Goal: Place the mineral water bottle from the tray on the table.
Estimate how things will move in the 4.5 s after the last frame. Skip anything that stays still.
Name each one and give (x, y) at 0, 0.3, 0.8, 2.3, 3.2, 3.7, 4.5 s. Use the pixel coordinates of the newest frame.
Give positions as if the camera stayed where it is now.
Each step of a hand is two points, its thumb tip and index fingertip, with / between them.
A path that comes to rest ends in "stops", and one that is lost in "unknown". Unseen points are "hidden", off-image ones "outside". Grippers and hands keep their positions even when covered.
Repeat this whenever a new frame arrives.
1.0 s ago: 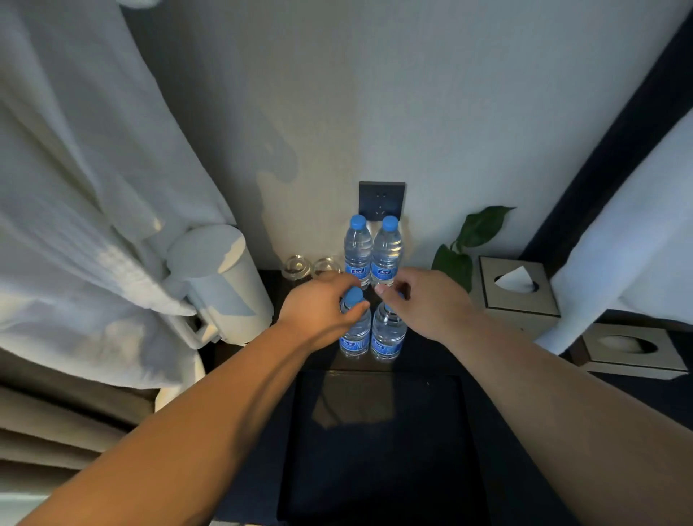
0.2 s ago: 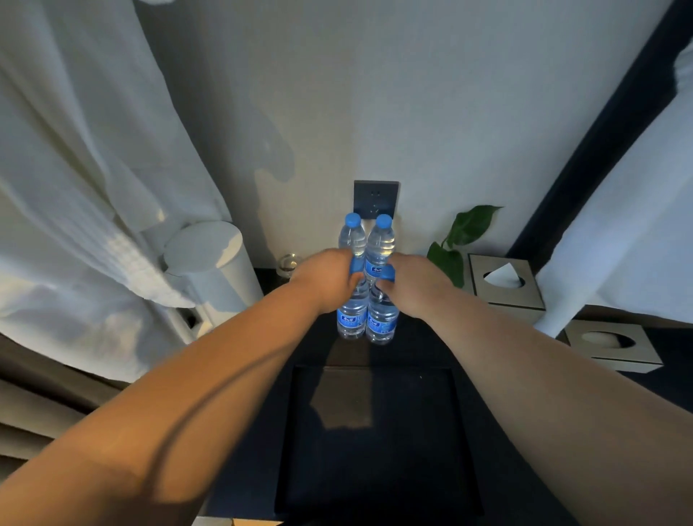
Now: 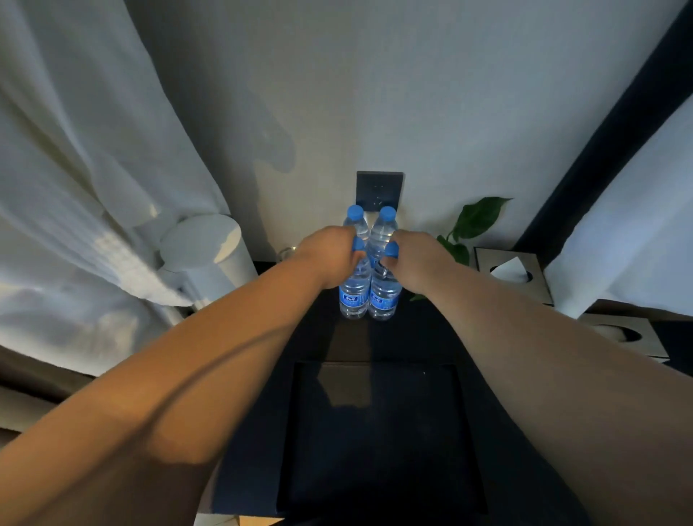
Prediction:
clear water bottle with blue cap and label: (354, 285) (351, 273) stops
clear water bottle with blue cap and label: (384, 287) (379, 271) stops
left hand: (360, 251)/(352, 244) (356, 242)/(350, 237) (360, 243)/(352, 234) (355, 242)/(354, 232) stops
right hand: (386, 255)/(392, 249) (380, 241)/(384, 230) (380, 244)/(381, 233) (387, 250)/(383, 227) (388, 250)/(383, 230) (390, 250)/(380, 233) (385, 243)/(389, 233)

